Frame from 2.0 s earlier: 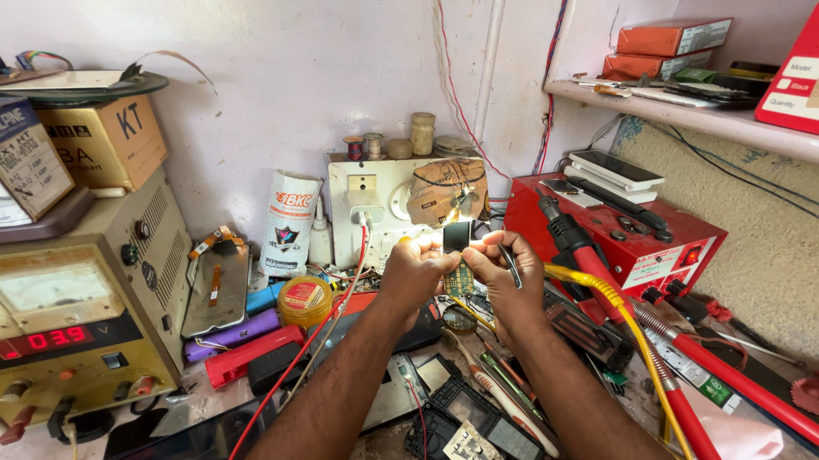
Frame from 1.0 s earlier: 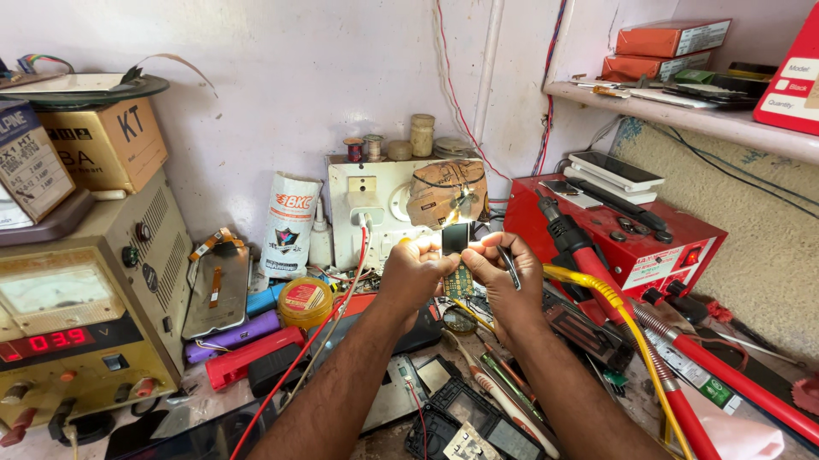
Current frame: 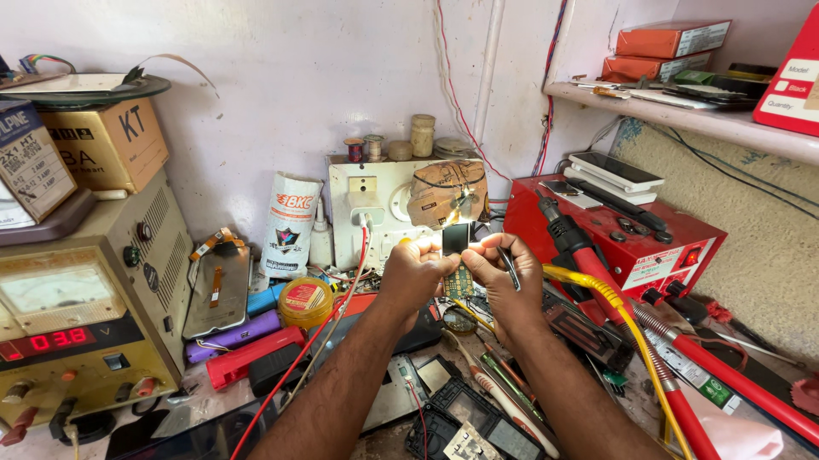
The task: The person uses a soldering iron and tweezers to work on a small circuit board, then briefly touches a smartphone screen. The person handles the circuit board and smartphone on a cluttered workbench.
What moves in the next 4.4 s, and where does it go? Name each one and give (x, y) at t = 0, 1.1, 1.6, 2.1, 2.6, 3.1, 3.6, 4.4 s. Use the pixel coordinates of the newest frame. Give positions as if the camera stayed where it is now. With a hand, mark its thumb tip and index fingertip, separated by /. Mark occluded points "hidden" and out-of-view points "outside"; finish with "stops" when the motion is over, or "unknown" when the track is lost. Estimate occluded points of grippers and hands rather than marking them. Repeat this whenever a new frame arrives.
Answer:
small phone circuit board with screen: (457, 258) (457, 261) (444, 288) (423, 387) outside outside outside outside
dark metal tweezers: (509, 268) (509, 271) (507, 279) (484, 358) (485, 440) (528, 417) (519, 455) (519, 455)
left hand: (459, 260)/(457, 259) (458, 263)/(460, 259) (460, 292)/(467, 284) (420, 380)/(426, 344) outside/(407, 400) outside/(419, 421) outside/(396, 416) outside/(424, 427)
right hand: (468, 253)/(483, 246) (468, 256)/(485, 248) (465, 273)/(478, 261) (436, 382)/(447, 367) outside/(441, 429) (524, 429)/(509, 390) (540, 435)/(519, 386) outside

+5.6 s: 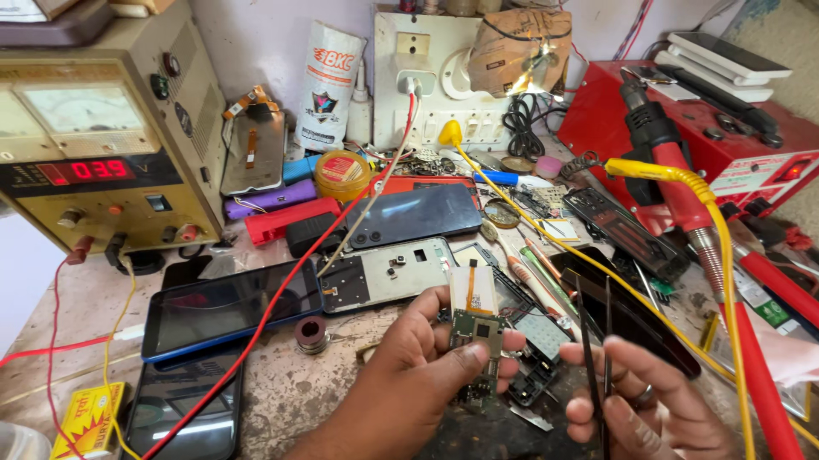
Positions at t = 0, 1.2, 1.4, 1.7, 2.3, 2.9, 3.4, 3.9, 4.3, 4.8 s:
small phone circuit board with screen: (475, 335) (493, 340) (491, 338) (494, 339) (495, 330) (495, 331) (500, 329) (493, 327) (494, 328) (502, 334)
dark metal tweezers: (598, 377) (627, 395) (605, 394) (599, 389) (643, 386) (641, 369) (611, 339) (584, 335) (632, 402) (632, 402)
left hand: (481, 349)/(482, 298) (493, 364)/(492, 286) (491, 363)/(478, 275) (496, 368)/(481, 272) (490, 364)/(464, 260) (464, 359)/(485, 271) (470, 326)/(500, 271) (468, 321)/(495, 271) (471, 324)/(493, 269) (477, 334)/(500, 267)
right hand: (620, 412)/(617, 348) (674, 372)/(594, 365) (657, 379)/(580, 380) (648, 383)/(581, 374) (681, 383)/(638, 356) (713, 396)/(672, 363) (618, 370)/(632, 331) (591, 372)/(590, 343) (563, 409)/(577, 383) (546, 428)/(563, 390)

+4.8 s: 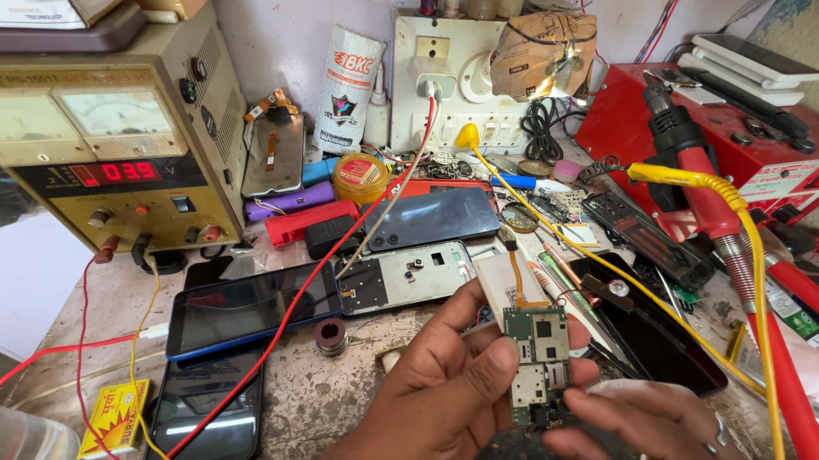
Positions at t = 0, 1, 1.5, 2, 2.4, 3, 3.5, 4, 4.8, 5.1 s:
small phone circuit board with screen: (532, 341) (510, 310) (524, 329) (477, 352) (457, 338) (415, 355) (476, 405) outside outside outside
yellow soldering iron: (654, 172) (654, 172) (654, 172) (654, 172) (654, 172) (654, 172) (654, 172) (666, 171) (606, 209) (639, 211)
thin yellow power lead: (133, 374) (133, 374) (133, 374) (133, 374) (133, 374) (118, 424) (91, 416) stops
thin red power lead: (78, 377) (78, 377) (78, 377) (78, 377) (78, 377) (46, 449) outside stops
left hand: (508, 341)/(529, 272) (486, 317)/(484, 289) (500, 328)/(504, 297) (508, 347)/(463, 326) (482, 305)/(450, 288) (424, 296)/(414, 286) (523, 401)/(489, 345) outside/(469, 450) outside/(447, 444) outside/(504, 453)
right hand: (570, 438)/(589, 399) (572, 367)/(563, 349) (562, 374)/(550, 359) (492, 418)/(511, 387) (514, 421)/(541, 372) (469, 453)/(440, 423) (505, 441)/(508, 422) (647, 195)/(667, 192) (605, 204)/(612, 203) (643, 215)/(640, 202)

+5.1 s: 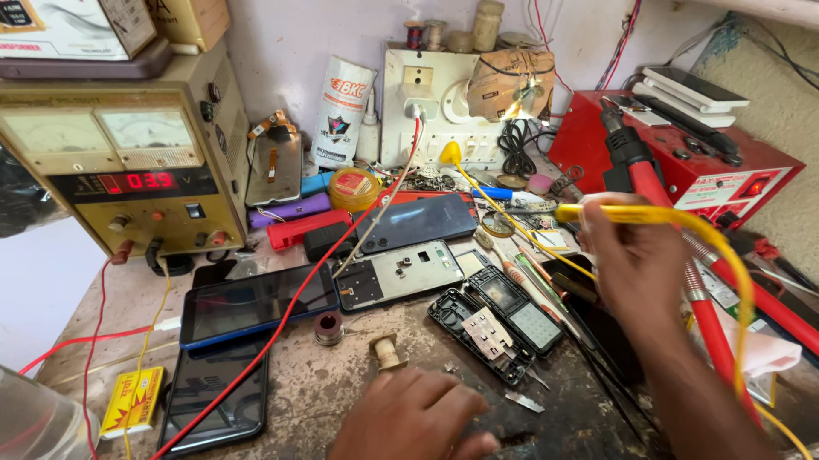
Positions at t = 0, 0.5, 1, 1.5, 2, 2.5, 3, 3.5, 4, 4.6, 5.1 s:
small phone circuit board with screen: (433, 432) (413, 428) stops
dark metal tweezers: (601, 377) (499, 324) (405, 276) (379, 268) (403, 283) (402, 284) (398, 328) (396, 330) (395, 331) (396, 332) (389, 331)
yellow soldering iron: (595, 213) (623, 321) (528, 354) (579, 277) (568, 208) (639, 342) (650, 446) (608, 429) (600, 427) stops
left hand: (498, 440)/(479, 407) (476, 355)/(471, 353) (390, 250)/(409, 266) (395, 275)/(395, 254) (402, 279)/(423, 272) (388, 280)/(397, 277) (402, 318)/(389, 307) (400, 321)/(379, 312) (399, 322)/(378, 312) (397, 327)/(375, 312) (392, 327)/(376, 311)
right hand: (589, 211)/(588, 202) (578, 358)/(599, 330) (447, 438)/(480, 373) (559, 278)/(555, 246) (556, 208)/(557, 204) (630, 342)/(624, 317) (674, 432)/(652, 437) (610, 420)/(613, 413) (602, 416)/(603, 410) (603, 413)/(606, 409) (601, 412)/(599, 410)

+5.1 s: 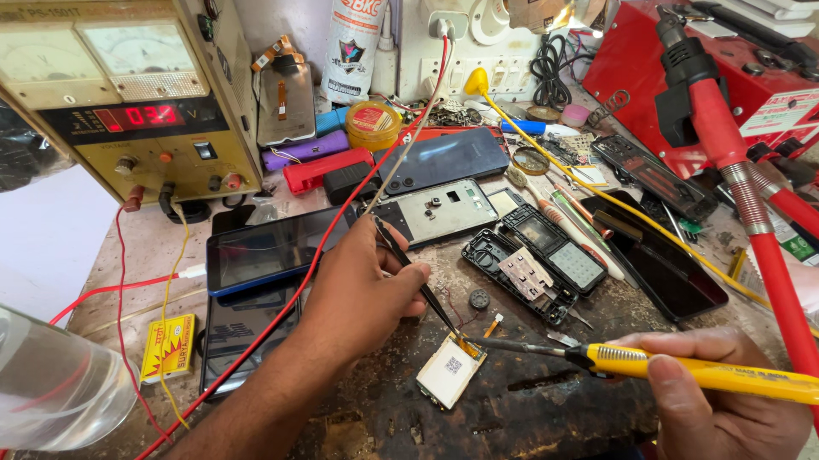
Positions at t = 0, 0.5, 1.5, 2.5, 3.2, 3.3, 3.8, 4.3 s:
dark metal tweezers: (415, 275) (413, 274) (414, 273) (419, 275) (389, 226) (407, 248) (359, 230) (378, 230)
yellow soldering iron: (653, 364) (645, 364) (634, 346) (641, 348) (702, 319) (697, 316) (662, 313) (608, 308)
left hand: (424, 269)/(405, 252) (423, 269)/(402, 249) (424, 269)/(401, 251) (428, 270)/(406, 251) (404, 266)/(388, 246) (437, 312)/(407, 253) (385, 271)/(331, 268) (412, 257)/(365, 252)
right hand: (662, 355)/(657, 352) (657, 359)/(657, 347) (645, 334)/(640, 331) (655, 342)/(645, 328) (761, 323)/(718, 318) (756, 323)/(716, 318) (685, 312)/(672, 296) (615, 301)/(612, 292)

